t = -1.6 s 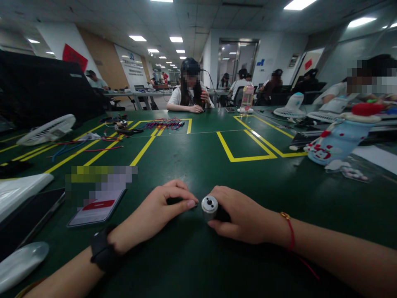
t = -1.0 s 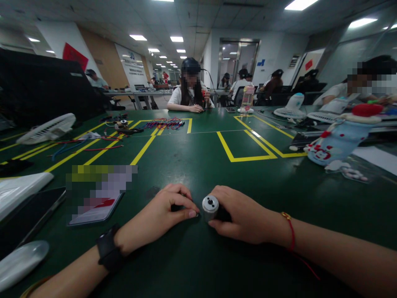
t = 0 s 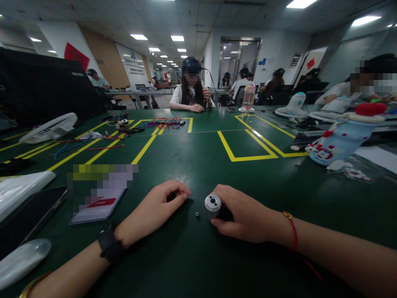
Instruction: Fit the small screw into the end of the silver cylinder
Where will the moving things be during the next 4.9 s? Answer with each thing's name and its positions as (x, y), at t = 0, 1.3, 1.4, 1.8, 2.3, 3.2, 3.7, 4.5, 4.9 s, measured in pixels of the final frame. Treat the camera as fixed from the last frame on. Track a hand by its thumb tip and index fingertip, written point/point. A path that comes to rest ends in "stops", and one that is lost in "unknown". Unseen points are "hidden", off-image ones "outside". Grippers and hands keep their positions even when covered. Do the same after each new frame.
small metal screw: (197, 214) (210, 198) (210, 198) (209, 200) (210, 201) (210, 199) (210, 196) (199, 215) (197, 216)
left hand: (188, 194)/(191, 197) (208, 199)/(213, 199) (207, 200)/(212, 199) (198, 199)/(209, 200) (187, 190)/(191, 191) (205, 198)/(214, 196) (207, 195)/(214, 197) (199, 215)/(204, 218) (185, 183)/(190, 185)

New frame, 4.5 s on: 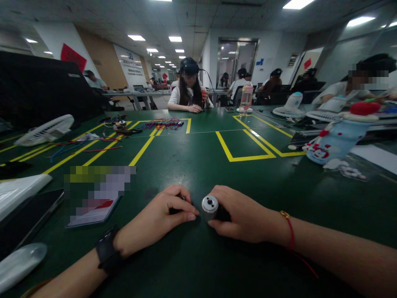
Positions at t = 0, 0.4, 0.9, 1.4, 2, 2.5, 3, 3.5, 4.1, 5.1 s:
small metal screw: (197, 216) (195, 217) (195, 217) (197, 213) (208, 198) (207, 200) (207, 200) (207, 200) (207, 200) (195, 201)
left hand: (197, 215)/(202, 219) (183, 184)/(188, 185) (181, 190)/(188, 184) (197, 214)/(200, 215) (202, 198)/(214, 196) (193, 194)/(205, 189) (190, 200)/(204, 200) (182, 187)/(188, 185) (197, 195)/(203, 193) (193, 201)/(198, 204)

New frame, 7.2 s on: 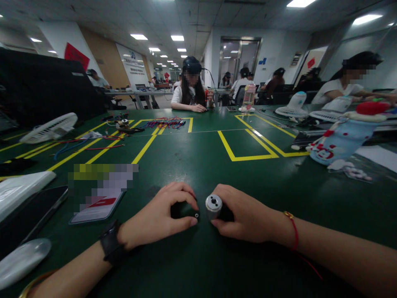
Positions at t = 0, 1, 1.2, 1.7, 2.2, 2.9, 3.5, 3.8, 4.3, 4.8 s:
small metal screw: (197, 215) (210, 199) (210, 200) (211, 200) (211, 200) (210, 195) (199, 212) stops
left hand: (196, 221)/(198, 212) (205, 200)/(218, 199) (201, 203)/(218, 200) (183, 184)/(190, 184) (189, 188)/(195, 187) (207, 193)/(213, 195) (197, 212)/(202, 214) (196, 207)/(203, 207) (190, 189)/(193, 191) (186, 204)/(194, 208)

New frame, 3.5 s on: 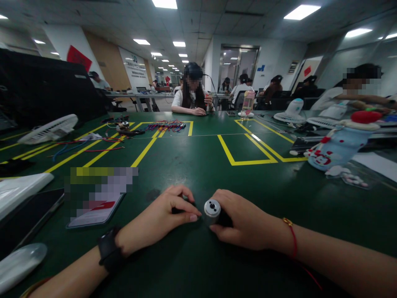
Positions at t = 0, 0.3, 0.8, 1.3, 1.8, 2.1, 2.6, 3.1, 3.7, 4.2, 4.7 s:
small metal screw: (198, 217) (198, 219) (198, 219) (198, 219) (198, 219) (201, 205) (211, 204) stops
left hand: (197, 217)/(202, 219) (196, 212)/(203, 212) (190, 194)/(194, 195) (186, 209)/(194, 213) (198, 224)/(198, 218) (199, 207)/(202, 207) (206, 203)/(217, 204) (198, 205)/(211, 206) (187, 191)/(193, 190) (187, 195)/(194, 194) (199, 202)/(208, 201)

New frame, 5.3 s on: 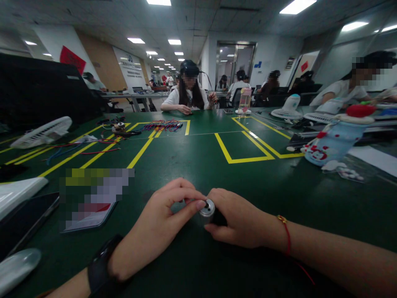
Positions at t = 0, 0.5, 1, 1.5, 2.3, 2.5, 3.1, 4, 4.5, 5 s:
small metal screw: (206, 202) (196, 216) (193, 221) (193, 221) (196, 210) (205, 199) (210, 203) stops
left hand: (202, 201)/(209, 203) (195, 214)/(199, 219) (188, 200)/(195, 203) (178, 188)/(183, 187) (195, 212)/(197, 213) (201, 201)/(206, 199) (205, 204)/(215, 205) (179, 185)/(183, 182) (181, 188)/(186, 186) (195, 199)/(202, 198)

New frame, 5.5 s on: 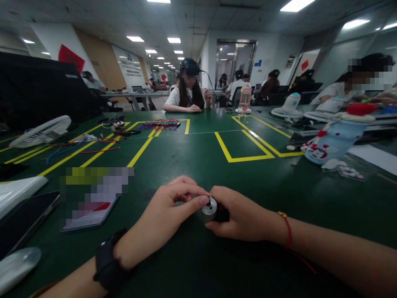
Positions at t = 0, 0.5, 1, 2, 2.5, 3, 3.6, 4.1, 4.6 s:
small metal screw: (209, 199) (197, 214) (195, 218) (195, 218) (197, 218) (207, 199) (207, 202) stops
left hand: (206, 197)/(210, 200) (196, 214)/(201, 216) (194, 211)/(200, 211) (185, 212)/(191, 211) (196, 221)/(198, 220) (204, 201)/(210, 201) (199, 208)/(212, 202) (180, 186)/(185, 184) (178, 184)/(183, 182)

